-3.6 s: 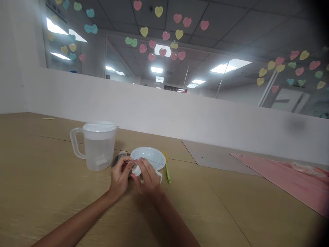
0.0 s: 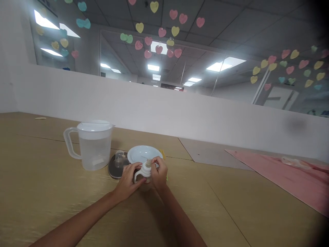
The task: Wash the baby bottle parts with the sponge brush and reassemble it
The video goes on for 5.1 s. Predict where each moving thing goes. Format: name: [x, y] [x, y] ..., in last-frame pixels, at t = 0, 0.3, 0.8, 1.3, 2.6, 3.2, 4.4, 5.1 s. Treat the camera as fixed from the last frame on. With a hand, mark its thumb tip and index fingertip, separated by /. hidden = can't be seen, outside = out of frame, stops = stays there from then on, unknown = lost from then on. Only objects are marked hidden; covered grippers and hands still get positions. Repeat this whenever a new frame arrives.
left hand: [145, 178]/[143, 165] [145, 178]/[142, 164] [146, 176]/[145, 163] [144, 177]/[143, 165] [142, 179]/[142, 162] [141, 179]/[142, 161] [139, 171]/[143, 165] [140, 173]/[143, 165]

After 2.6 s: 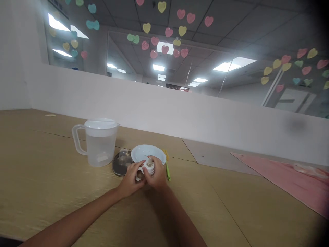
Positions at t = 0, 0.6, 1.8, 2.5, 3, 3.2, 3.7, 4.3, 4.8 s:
clear dome bottle cap: [124, 156] [124, 156] [124, 156] [124, 156] [124, 156] [123, 157] [122, 155] [154, 160] [151, 162]
left hand: [145, 178]/[145, 161] [143, 178]/[145, 160] [142, 170]/[146, 165] [143, 172]/[146, 164] [127, 160]/[128, 152] [127, 159]/[128, 151] [124, 156]/[123, 150] [146, 175]/[143, 156] [146, 178]/[147, 162]
right hand: [146, 167]/[147, 158] [145, 165]/[148, 159] [152, 162]/[150, 164] [153, 162]/[148, 162] [153, 163]/[149, 162] [152, 163]/[149, 162] [155, 163]/[155, 156] [152, 167]/[159, 154] [149, 169]/[154, 157]

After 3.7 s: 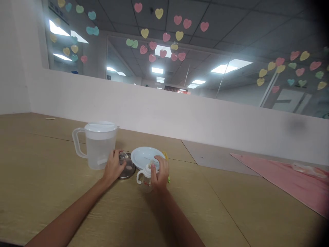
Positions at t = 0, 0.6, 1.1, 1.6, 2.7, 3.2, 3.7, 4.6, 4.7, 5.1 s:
clear dome bottle cap: [122, 158] [153, 162] stops
left hand: [124, 159]/[123, 152] [146, 178]/[143, 158] [146, 180]/[147, 164] stops
right hand: [155, 165]/[155, 158] [151, 169]/[159, 156] [149, 171]/[154, 159] [149, 172]/[154, 159] [154, 166]/[154, 157] [151, 167]/[154, 158] [148, 165]/[156, 160] stops

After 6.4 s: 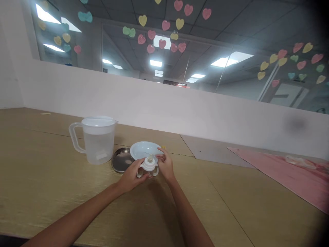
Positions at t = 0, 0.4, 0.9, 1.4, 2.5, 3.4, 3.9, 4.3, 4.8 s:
white screw collar ring: [150, 163] [149, 162] [149, 162] [149, 162] [151, 155] [168, 147] [163, 154] stops
translucent silicone nipple: [150, 158] [150, 158] [150, 158] [150, 158] [152, 150] [174, 147] [167, 154] [165, 155] [162, 156]
right hand: [159, 159]/[157, 148] [153, 155]/[151, 154] [144, 165]/[148, 150] [159, 153]/[164, 143] [153, 154]/[152, 148] [169, 148]/[175, 146] [162, 156]/[162, 150] unknown

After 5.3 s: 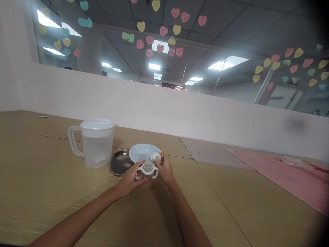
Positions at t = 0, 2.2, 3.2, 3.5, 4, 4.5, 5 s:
white screw collar ring: [156, 158] hidden [154, 157] [152, 157] [140, 168] [142, 171] [133, 159]
translucent silicone nipple: [159, 159] hidden [159, 157] [158, 156] [155, 163] [152, 172] [167, 157]
left hand: [148, 178]/[146, 161] [147, 179]/[145, 161] [147, 178]/[145, 160] [145, 175]/[142, 156] [141, 173]/[143, 161] [144, 177]/[145, 163] [135, 163]/[133, 152]

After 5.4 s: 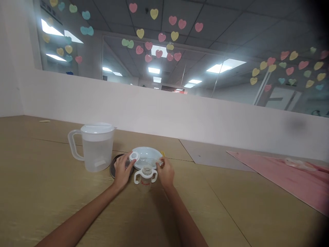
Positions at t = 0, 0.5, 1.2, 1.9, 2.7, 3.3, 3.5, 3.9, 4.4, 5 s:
white screw collar ring: [134, 157] [142, 161] stops
translucent plastic pitcher with lid: [98, 148] [98, 148] [98, 148] [99, 145] [118, 141] [120, 141] [109, 142] [98, 148] stops
yellow sponge brush with green handle: [163, 154] [163, 154] [163, 154] [163, 154] [163, 154] [166, 160] [165, 160] [164, 164] [172, 159] [171, 155]
left hand: [134, 159]/[133, 152] [142, 162]/[141, 158] [104, 149]/[86, 144] [84, 128]/[85, 131] [121, 120]/[118, 124] [121, 119]/[116, 125] [103, 119]/[102, 121] [83, 133]/[81, 135] [101, 136]/[99, 129] [142, 155]/[140, 158]
right hand: [158, 162]/[159, 159] [158, 163]/[155, 162] [160, 161]/[157, 163] [162, 162]/[159, 163] [167, 162]/[165, 159] [167, 163]/[167, 158] [167, 164]/[168, 158] [162, 168]/[164, 170] [170, 167]/[167, 168] [171, 165]/[169, 165]

